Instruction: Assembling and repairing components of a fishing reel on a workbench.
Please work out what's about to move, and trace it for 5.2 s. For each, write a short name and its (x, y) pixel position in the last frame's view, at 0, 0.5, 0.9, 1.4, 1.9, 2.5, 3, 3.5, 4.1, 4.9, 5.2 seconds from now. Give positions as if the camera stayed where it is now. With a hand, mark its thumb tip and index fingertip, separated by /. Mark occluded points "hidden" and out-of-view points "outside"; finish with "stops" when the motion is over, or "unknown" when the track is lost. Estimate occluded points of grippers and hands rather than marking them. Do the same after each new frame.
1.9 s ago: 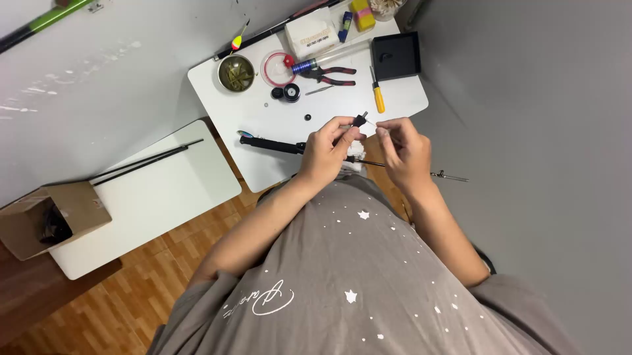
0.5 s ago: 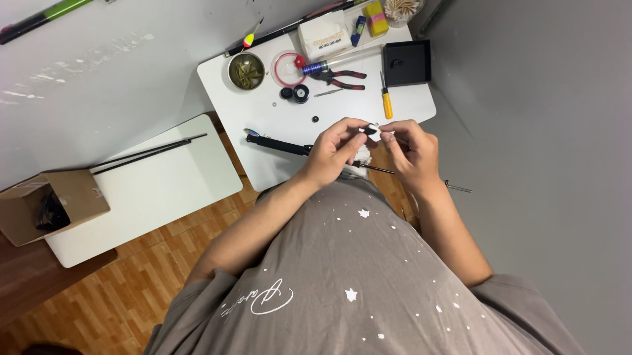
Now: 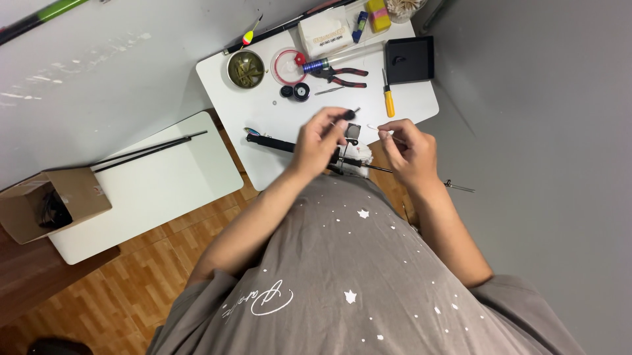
black reel crank handle: (346, 117) (285, 114) (287, 107) (284, 110) (317, 87) (343, 106) (347, 116) (341, 124) (340, 104) (348, 111) (346, 112)
cotton swab: (378, 129) (396, 133) (391, 139) (382, 138) (369, 127) (370, 124) (375, 124) (374, 130) (378, 118) (365, 134) (361, 135)
left hand: (344, 124)/(349, 114) (283, 114)/(287, 111) (285, 110)/(288, 104) (285, 112)/(285, 98) (308, 78)/(305, 73) (339, 106)/(326, 98) (348, 113)/(330, 104) (348, 109)/(327, 108) (332, 99)/(326, 91) (331, 96)/(338, 86) (329, 98)/(336, 89)
right hand: (383, 132)/(384, 130) (401, 136)/(403, 133) (395, 142)/(397, 140) (387, 141)/(388, 140) (374, 129)/(376, 127) (377, 126)/(378, 126) (378, 127)/(379, 127) (370, 131)/(371, 129) (383, 120)/(386, 116) (371, 137)/(372, 134) (368, 137)/(369, 134)

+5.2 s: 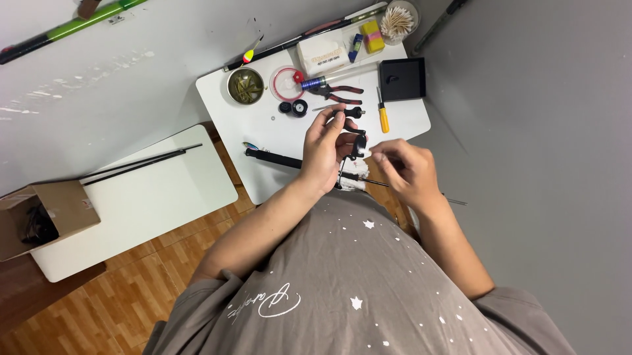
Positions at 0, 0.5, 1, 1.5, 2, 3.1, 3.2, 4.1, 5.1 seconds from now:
black reel crank handle: (354, 129) (351, 129) (352, 131) (360, 139) (346, 130) (340, 133) (345, 135) (353, 142) (369, 145)
cotton swab: (370, 151) (365, 155) (357, 161) (355, 163) (350, 164) (361, 158) (362, 157) (369, 157) (381, 141)
left hand: (339, 116)/(345, 107) (345, 121)/(353, 112) (350, 126)/(358, 120) (358, 132)/(370, 128) (345, 126)/(348, 122) (335, 120)/(336, 108) (340, 121)/(343, 110) (350, 129)/(354, 119) (375, 146)/(376, 130)
right hand: (377, 153)/(378, 150) (372, 155)/(374, 152) (363, 162)/(367, 159) (362, 164)/(365, 159) (356, 165)/(360, 161) (371, 158)/(372, 156) (371, 158)/(373, 155) (377, 158)/(377, 156) (385, 141)/(390, 140)

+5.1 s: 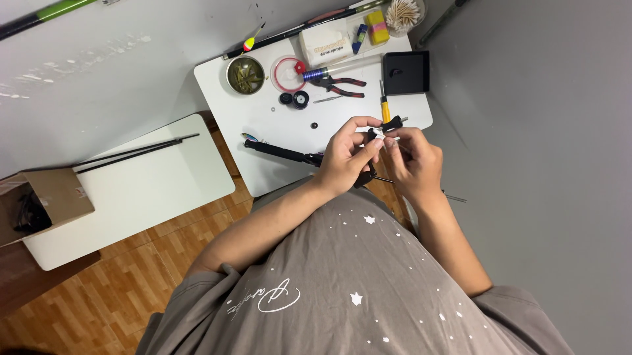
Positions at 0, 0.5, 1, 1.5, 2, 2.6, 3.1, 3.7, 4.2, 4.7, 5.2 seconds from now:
black reel crank handle: (372, 141) (370, 139) (376, 139) (378, 142) (378, 140) (342, 128) (280, 156) (278, 168) (287, 169) (287, 170) (277, 173)
cotton swab: (385, 137) (384, 136) (389, 136) (392, 132) (390, 134) (392, 110) (357, 120) (321, 132) (325, 143) (324, 144) (299, 150)
left hand: (379, 142)/(380, 126) (375, 138)/(378, 124) (376, 138)/(381, 127) (375, 137)/(382, 130) (381, 142)/(383, 118) (340, 130)/(342, 110) (279, 151)/(281, 140) (279, 155)/(281, 161) (289, 164)/(290, 169) (289, 165)/(291, 168) (295, 162)/(295, 153)
right hand: (389, 138)/(394, 136) (387, 138)/(393, 137) (396, 137)/(399, 135) (396, 136)/(400, 133) (394, 135)/(399, 135) (398, 109)/(398, 113) (358, 120)/(363, 120) (324, 132)/(325, 132) (328, 147)/(324, 147) (321, 148)/(324, 148) (305, 151)/(305, 148)

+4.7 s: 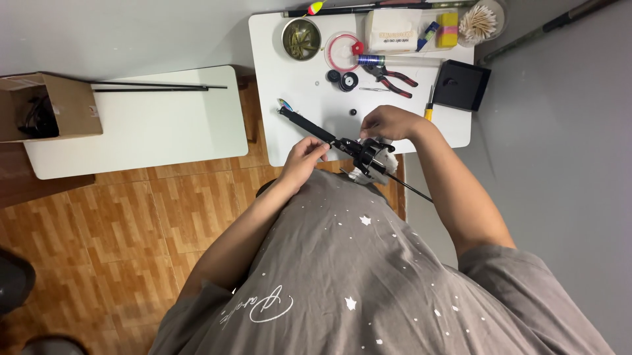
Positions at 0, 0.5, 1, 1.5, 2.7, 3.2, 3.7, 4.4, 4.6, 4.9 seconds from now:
black reel crank handle: (322, 150) (317, 151) (321, 152) (313, 162) (314, 162) (320, 154) (321, 141) (314, 161) (316, 159) (318, 166)
cotton swab: (365, 133) (346, 134) (353, 135) (336, 155) (334, 158) (345, 148) (406, 103) (395, 106) stops
left hand: (326, 145)/(326, 149) (340, 145)/(340, 136) (344, 145)/(345, 140) (330, 162)/(326, 164) (332, 165)/(327, 164) (339, 156)/(335, 155) (330, 142)/(336, 118) (318, 157)/(305, 123) (321, 161)/(314, 125) (327, 156)/(326, 127)
right hand: (362, 137)/(364, 137) (351, 136)/(351, 133) (351, 132)/(350, 131) (375, 125)/(373, 120) (379, 120)/(376, 112) (353, 137)/(349, 127) (397, 100)/(399, 95) (356, 124)/(348, 111) (354, 127)/(351, 123) (358, 117)/(356, 107)

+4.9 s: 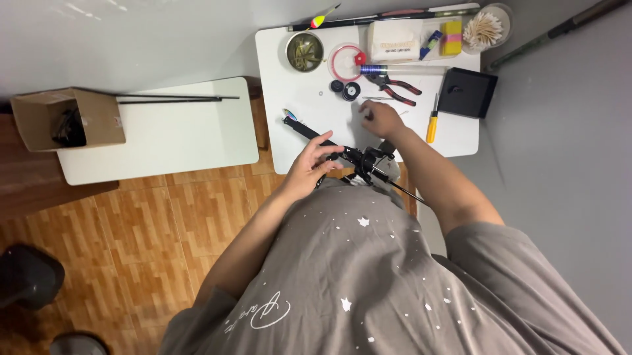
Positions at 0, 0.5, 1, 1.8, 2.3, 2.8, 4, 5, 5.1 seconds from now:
black reel crank handle: (323, 170) (323, 163) (335, 163) (337, 167) (337, 167) (335, 168) (335, 170) (341, 161) (341, 161)
small black screw cap: (368, 115) (370, 125) (357, 128) (357, 131) (358, 131) (357, 134) hidden hidden hidden
left hand: (331, 160)/(330, 132) (329, 166)/(332, 151) (336, 172)/(336, 155) (336, 175)/(340, 159) (335, 174)/(341, 158) (339, 166)/(338, 156) (341, 165)/(339, 160) (344, 167)/(343, 155) (343, 167)/(342, 154)
right hand: (364, 123)/(362, 113) (360, 132)/(357, 128) (353, 134)/(349, 133) (354, 137)/(350, 134) (354, 137)/(350, 136) (358, 137)/(349, 137) (355, 138)/(353, 138) (350, 135)/(358, 138) (356, 138)/(354, 138)

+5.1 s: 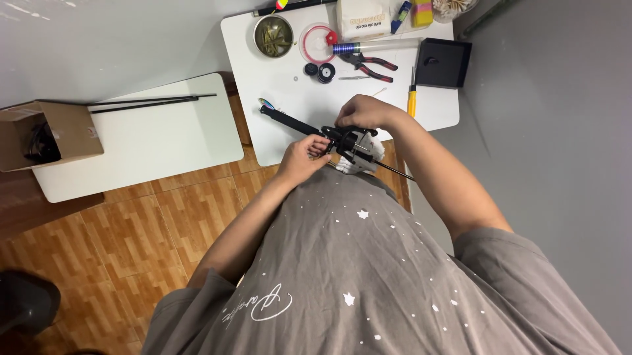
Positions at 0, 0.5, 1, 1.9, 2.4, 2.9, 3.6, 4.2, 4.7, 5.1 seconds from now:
black fishing rod with reel: (343, 140) (341, 139) (342, 139) (342, 142) (341, 148) (340, 150) (340, 150) (341, 151) (341, 155) (343, 156)
left hand: (330, 156)/(328, 144) (326, 137)/(316, 130) (332, 133)/(329, 125) (333, 133)/(330, 125) (337, 131)/(335, 131) (336, 132)/(337, 133) (336, 131)/(335, 125) (336, 130)/(332, 124) (337, 136)/(335, 130) (345, 137)/(340, 133)
right hand: (340, 125)/(338, 125) (330, 125)/(339, 125) (340, 123)/(342, 124) (338, 126)/(343, 127) (341, 127)/(345, 130) (343, 137)/(343, 133) (344, 135)/(344, 132) (345, 136)/(345, 133) (346, 140)/(348, 139) (350, 141)/(351, 140)

